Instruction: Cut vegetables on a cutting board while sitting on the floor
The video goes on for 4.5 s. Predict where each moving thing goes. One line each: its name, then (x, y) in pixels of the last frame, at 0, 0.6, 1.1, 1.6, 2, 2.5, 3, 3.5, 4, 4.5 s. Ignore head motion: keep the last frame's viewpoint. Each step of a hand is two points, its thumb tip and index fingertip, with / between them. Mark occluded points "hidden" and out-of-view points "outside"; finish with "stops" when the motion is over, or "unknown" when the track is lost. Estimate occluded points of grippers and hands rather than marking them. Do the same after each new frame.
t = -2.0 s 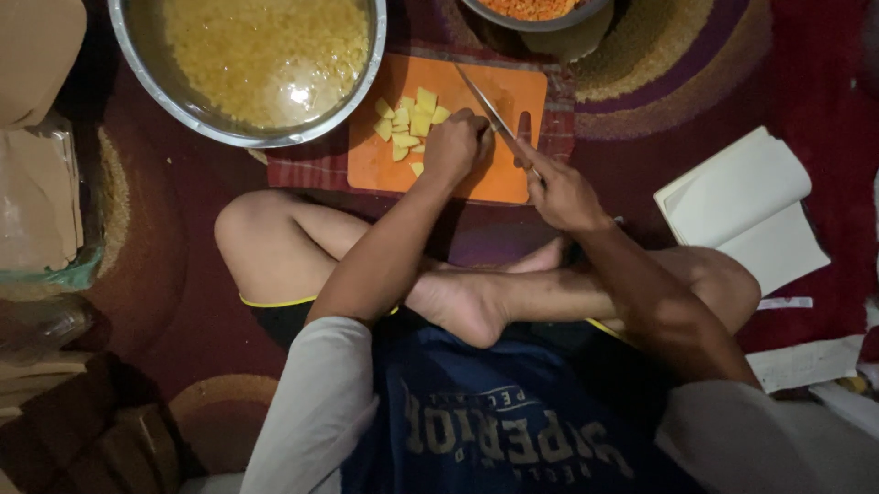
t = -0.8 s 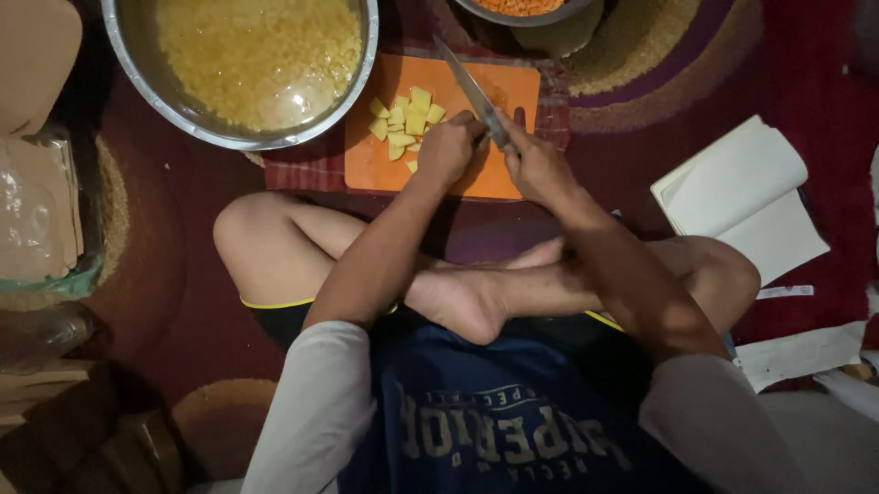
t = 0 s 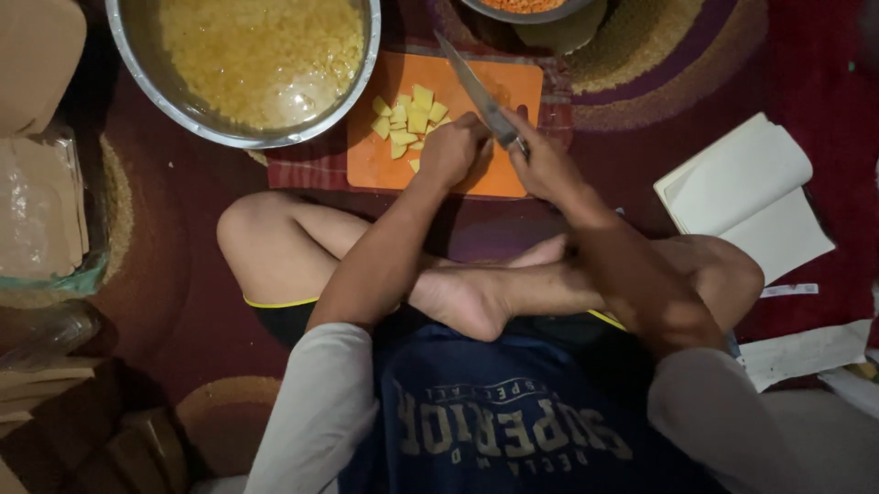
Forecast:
kitchen knife with black handle: (488, 106) (505, 102) (496, 104) (486, 122) (482, 121) (399, 60) (506, 138) (506, 132) (503, 130) (500, 139)
left hand: (490, 146)/(485, 141) (494, 147)/(493, 143) (499, 148)/(494, 139) (483, 140)/(487, 142) (484, 134)/(485, 128) (275, 34)/(275, 19) (335, 50)/outside outside (272, 49)/outside (318, 83)/(318, 50)
right hand: (515, 148)/(504, 108) (531, 143)/(533, 120) (518, 146)/(513, 137) (489, 165)/(484, 153) (485, 169)/(480, 153) (432, 101)/(423, 78) (533, 169)/(530, 157) (531, 159)/(524, 147) (532, 160)/(525, 147) (528, 165)/(523, 153)

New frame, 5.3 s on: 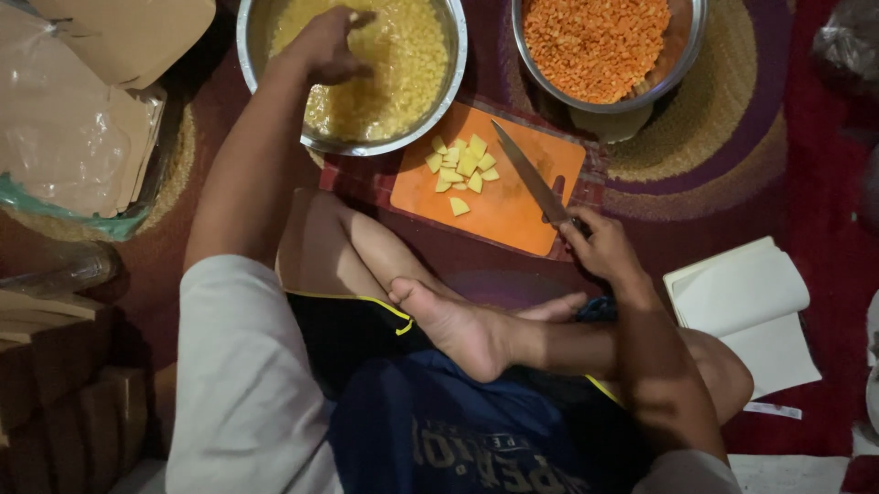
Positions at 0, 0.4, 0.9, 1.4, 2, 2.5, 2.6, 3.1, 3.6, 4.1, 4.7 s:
left hand: (372, 75)/(372, 12) (425, 97)/(425, 51) (394, 33)/(368, 65) (365, 114)/(342, 22) (372, 66)/(349, 64) (344, 11)/(337, 8) (325, 15)/(310, 21) (353, 70)/(352, 39) outside/(349, 1) outside (426, 54)/(413, 43)

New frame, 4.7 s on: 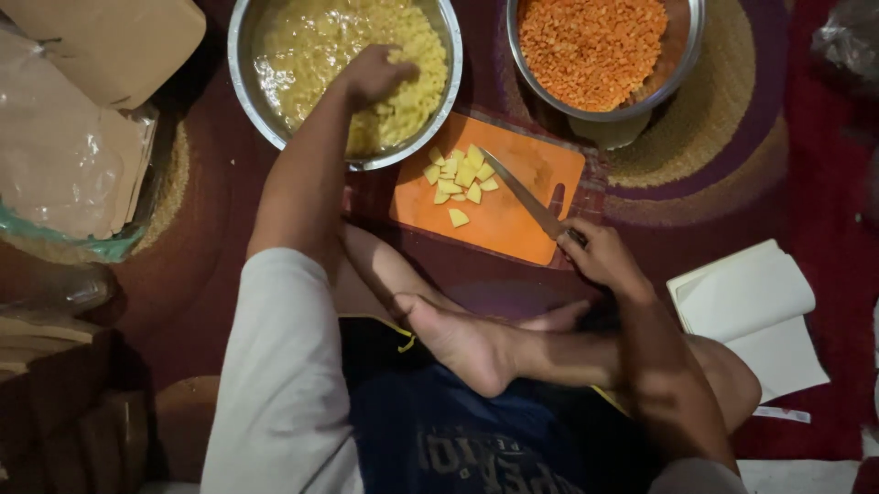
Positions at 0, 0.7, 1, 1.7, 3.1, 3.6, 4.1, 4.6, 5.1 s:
yellow potato slice: hidden hidden hidden hidden (386, 80) (366, 83) (348, 93) hidden hidden
left hand: (417, 68)/(404, 57) (337, 111)/(320, 39) (348, 138)/(332, 70) (354, 72)/(348, 54) (391, 81)/(393, 75) (383, 87)/(387, 90) (362, 96)/(355, 91) (327, 100)/(335, 112) (375, 119)/(372, 125)

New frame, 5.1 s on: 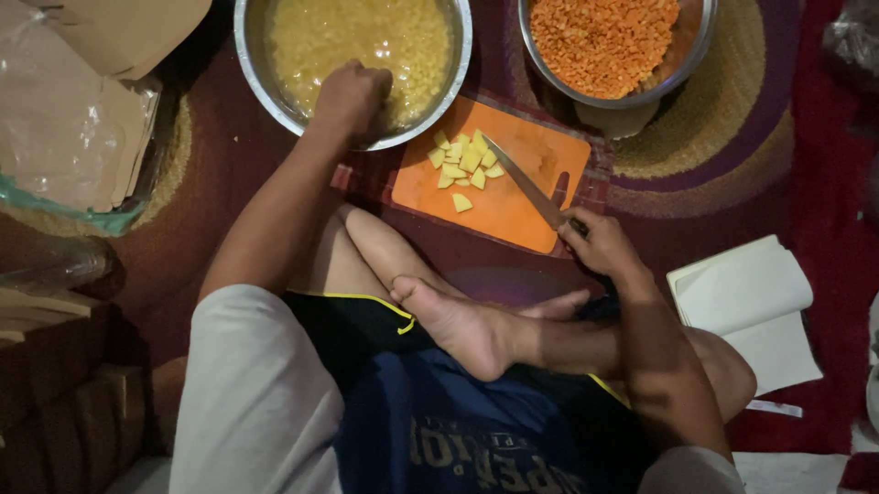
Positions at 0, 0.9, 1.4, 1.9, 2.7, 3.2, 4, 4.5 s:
left hand: (382, 99)/(379, 105) (389, 79)/(398, 74) (440, 121)/(446, 117) (394, 97)/(399, 97) (370, 69)/(296, 12) (374, 41)/(345, 14) (354, 36)/(357, 47) (379, 35)/(362, 33)

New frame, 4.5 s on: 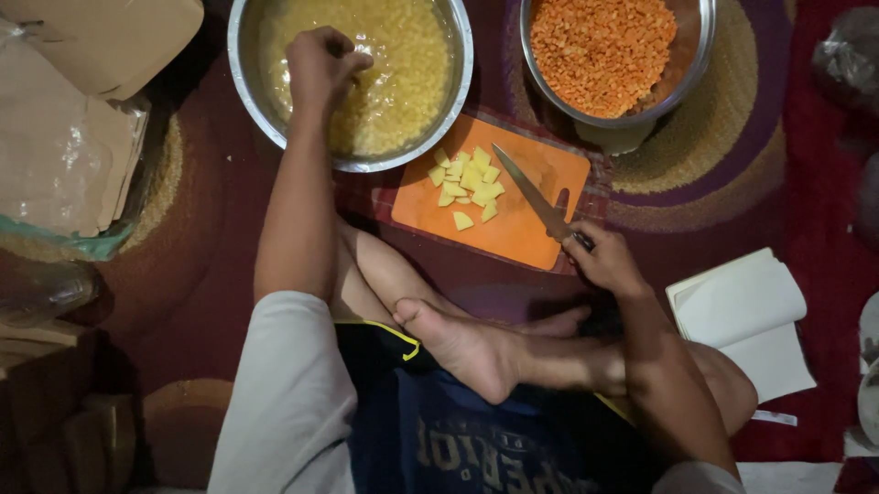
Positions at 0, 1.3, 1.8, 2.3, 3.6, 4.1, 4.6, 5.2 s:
left hand: (374, 58)/(357, 55) (384, 44)/(370, 23) (382, 47)/(380, 54) (489, 185)/(490, 173) (480, 155)/(480, 152) (395, 85)/(405, 80) (385, 88)/(389, 94) (381, 108)/(388, 98)

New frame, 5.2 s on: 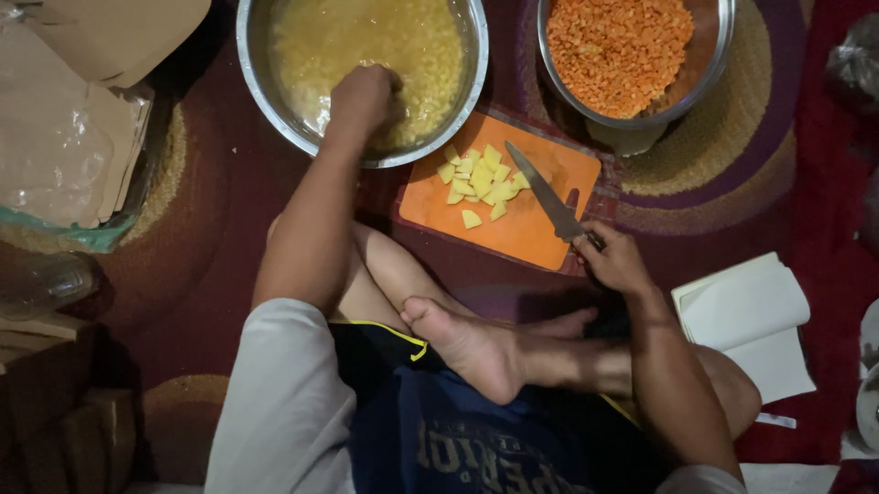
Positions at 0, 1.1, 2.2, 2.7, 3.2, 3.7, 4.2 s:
yellow potato slice: hidden (398, 72) (515, 170) stops
left hand: (392, 105)/(399, 95) (411, 73)/(415, 70) (386, 58)/(391, 60) (388, 77)/(399, 75) (440, 112)/(467, 92) (383, 29)/(341, 9) (437, 77)/(417, 28)

